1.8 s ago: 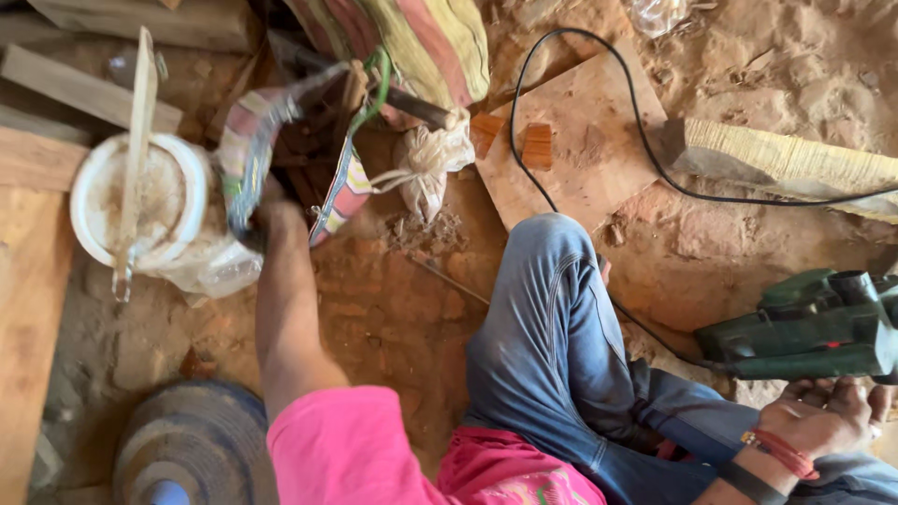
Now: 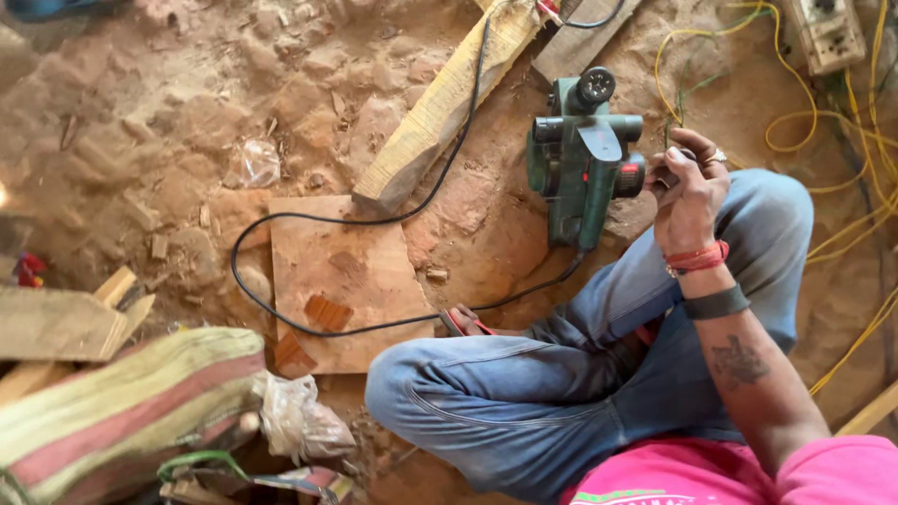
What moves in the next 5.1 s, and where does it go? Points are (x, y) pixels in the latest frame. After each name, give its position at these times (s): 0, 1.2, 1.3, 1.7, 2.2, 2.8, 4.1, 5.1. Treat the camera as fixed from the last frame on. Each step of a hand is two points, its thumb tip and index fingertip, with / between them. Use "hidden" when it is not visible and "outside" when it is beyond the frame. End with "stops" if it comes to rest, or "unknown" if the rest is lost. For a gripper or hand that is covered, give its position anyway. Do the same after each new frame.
chisel with orange handle: hidden outside outside outside (485, 4) (435, 42) outside (810, 9)
black power cord: (302, 216) (299, 212) (300, 211) (300, 226) (246, 240) (251, 249) hidden (304, 133)
left hand: (177, 452)/(167, 473) (478, 177)/(447, 154) (473, 167)/(441, 150) (437, 188)/(430, 181) (368, 221)/(369, 225) (367, 228)/(367, 232) unknown
right hand: (674, 151)/(680, 134) outside outside outside outside (394, 23)/(413, 33) outside outside

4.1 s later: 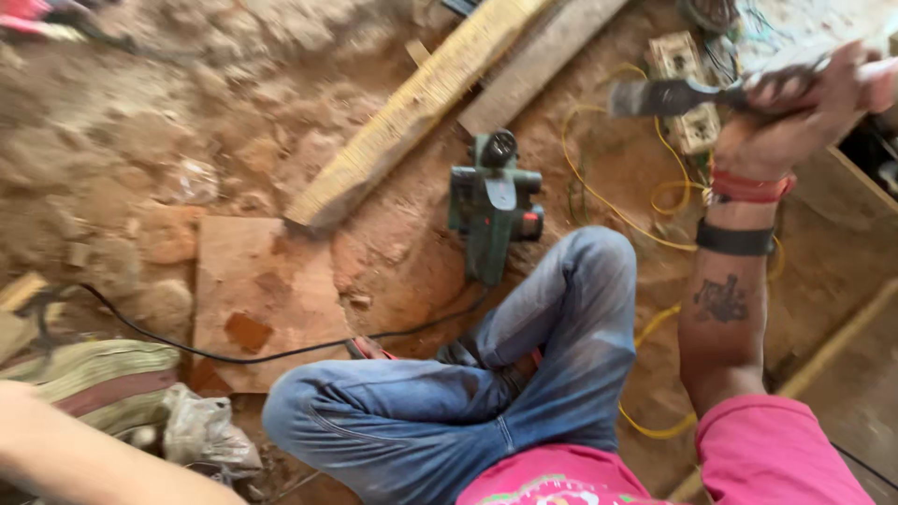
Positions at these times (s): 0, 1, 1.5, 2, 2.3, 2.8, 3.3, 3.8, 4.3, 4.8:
chisel with orange handle: (744, 94) (652, 105) (588, 114) (604, 115) (490, 105) (362, 92) (354, 97) (356, 105) (330, 98) (330, 101)
black power cord: hidden (247, 161) (220, 249) (210, 170) (207, 171) (205, 171) (206, 171) (205, 171) (204, 172) (179, 166)
right hand: (857, 66)/(823, 68) (738, 62)/(717, 94) (657, 65)/(643, 103) (664, 72)/(662, 105) (492, 69)/(507, 50) (331, 55)/(352, 64) (322, 60)/(344, 71) (333, 84)/(343, 88) (296, 92)/(313, 95) (295, 92)/(309, 92)

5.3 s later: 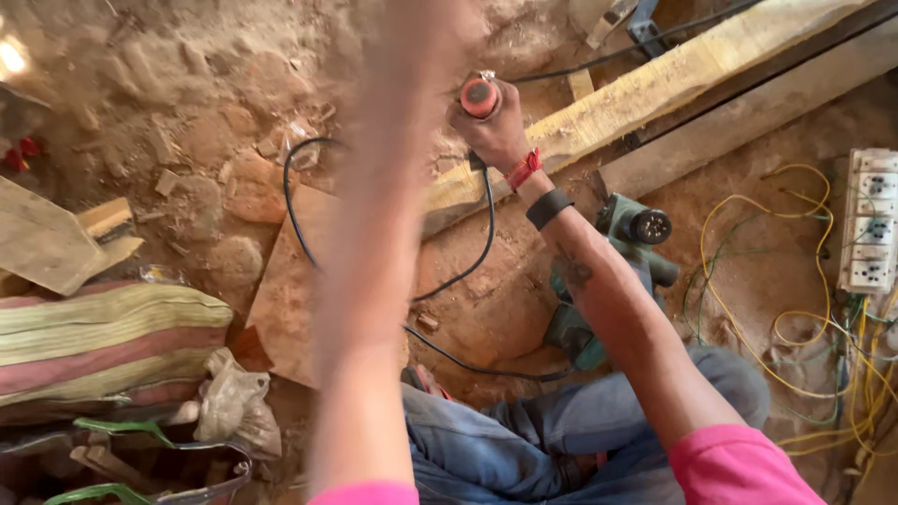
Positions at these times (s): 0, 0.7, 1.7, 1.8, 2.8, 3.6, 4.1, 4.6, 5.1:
chisel with orange handle: (478, 118) (490, 198) (457, 224) (458, 221) (459, 223) (459, 223) (461, 224) (471, 237) (429, 295)
black power cord: (309, 142) (323, 141) (320, 181) (319, 182) (318, 188) (318, 182) (316, 182) (318, 181) (319, 173)
right hand: (449, 108)/(463, 107) (503, 194)/(511, 184) (534, 287)/(533, 277) (534, 288)/(533, 279) (531, 293)/(534, 284) (530, 288)/(533, 280) (531, 299)/(531, 292) (539, 296)/(539, 288) (508, 215)/(507, 207)

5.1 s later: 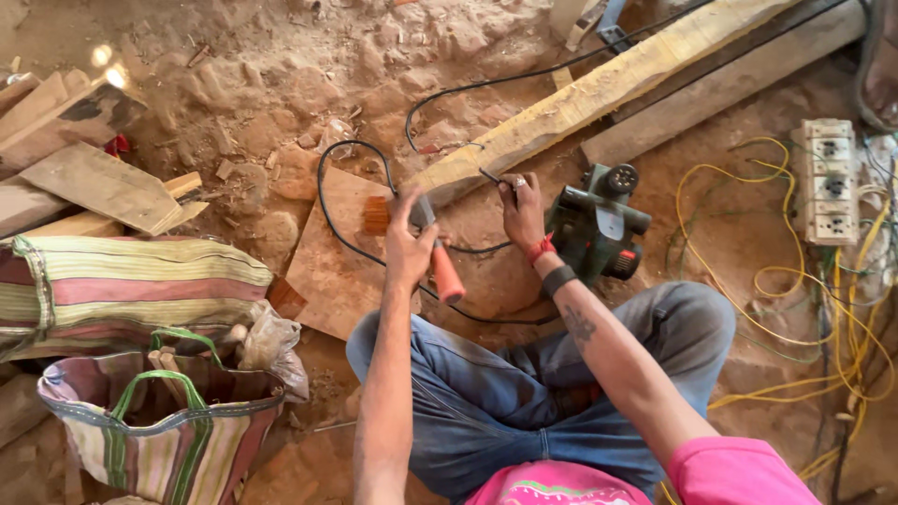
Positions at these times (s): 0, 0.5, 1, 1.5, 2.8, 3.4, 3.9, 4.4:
chisel with orange handle: (436, 250) (416, 165) (414, 207) (404, 175) (436, 122) (429, 123) (431, 121) (447, 120)
left hand: (434, 226)/(421, 189) (436, 167)/(430, 150) (450, 183)/(442, 163) (441, 167)/(429, 163) (462, 140)/(454, 131) (463, 141)/(453, 133) (465, 137)/(455, 130) (467, 141)/(457, 126)
right hand: (501, 180)/(500, 174) (478, 169)/(475, 162) (474, 155)/(464, 154) (456, 168)/(452, 166) (461, 163)/(454, 159) (460, 158)/(454, 156) stops

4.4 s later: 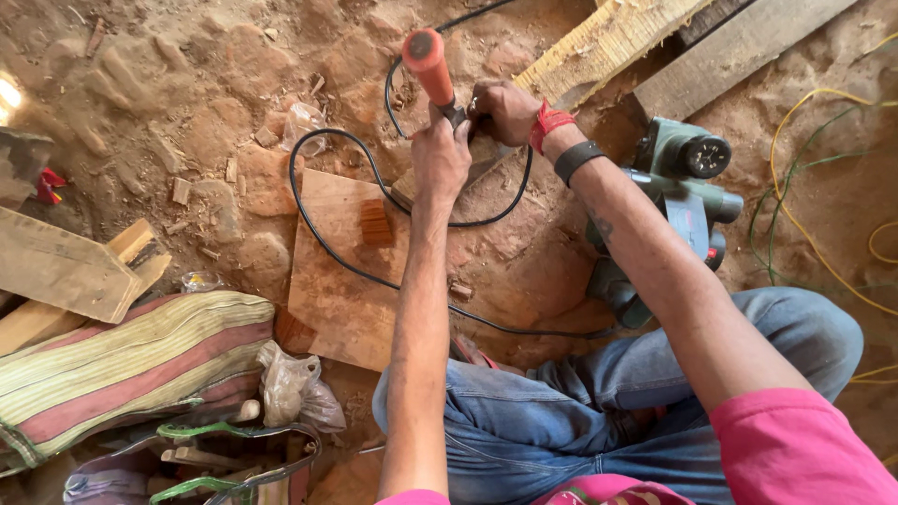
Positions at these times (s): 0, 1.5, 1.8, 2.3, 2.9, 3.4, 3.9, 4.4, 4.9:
chisel with orange handle: (439, 83) (425, 97) (423, 101) (415, 112) (408, 124) (404, 130) (402, 134) (398, 140) (390, 143)
left hand: (471, 109)/(455, 88) (464, 123)/(454, 123) (463, 127)/(453, 127) (459, 132)/(445, 125) (455, 139)/(441, 126) (450, 144)/(440, 134) (448, 151)/(439, 147) (444, 156)/(434, 153) (443, 146)/(430, 152)

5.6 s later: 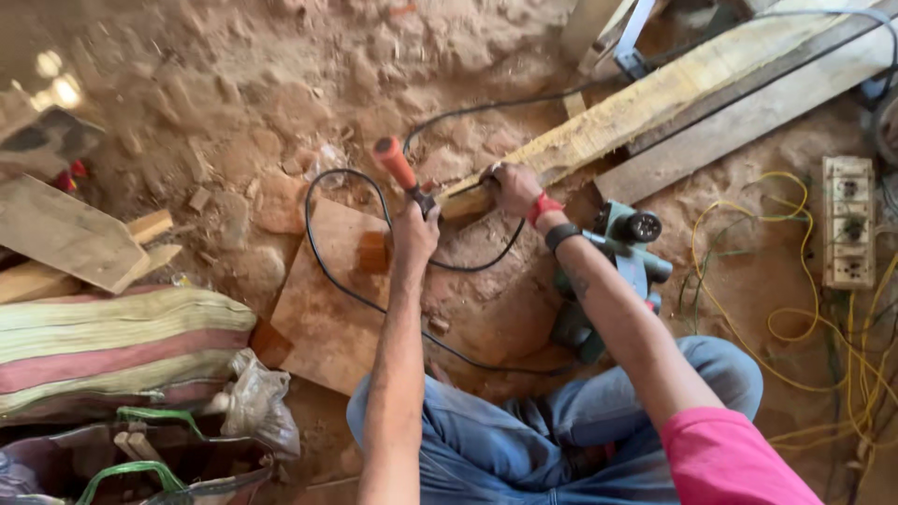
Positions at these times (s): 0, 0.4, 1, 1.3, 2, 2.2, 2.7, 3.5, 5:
chisel with orange handle: (407, 177) (405, 174) (409, 182) (420, 168) (447, 160) (449, 158) (446, 159) (450, 162) (449, 171)
left hand: (442, 198)/(430, 184) (441, 200)/(425, 185) (440, 215)/(429, 197) (455, 187)/(449, 175) (461, 184)/(456, 152) (461, 187)/(454, 152) (461, 186)/(452, 156) (461, 187)/(455, 153) (450, 198)/(445, 167)
right hand: (482, 181)/(477, 177) (487, 185)/(487, 186) (491, 194)/(485, 193) (469, 197)/(470, 195) (465, 192)/(467, 184) (463, 188)/(465, 184) (466, 187)/(465, 185) (464, 192)/(464, 186) (471, 201)/(464, 193)

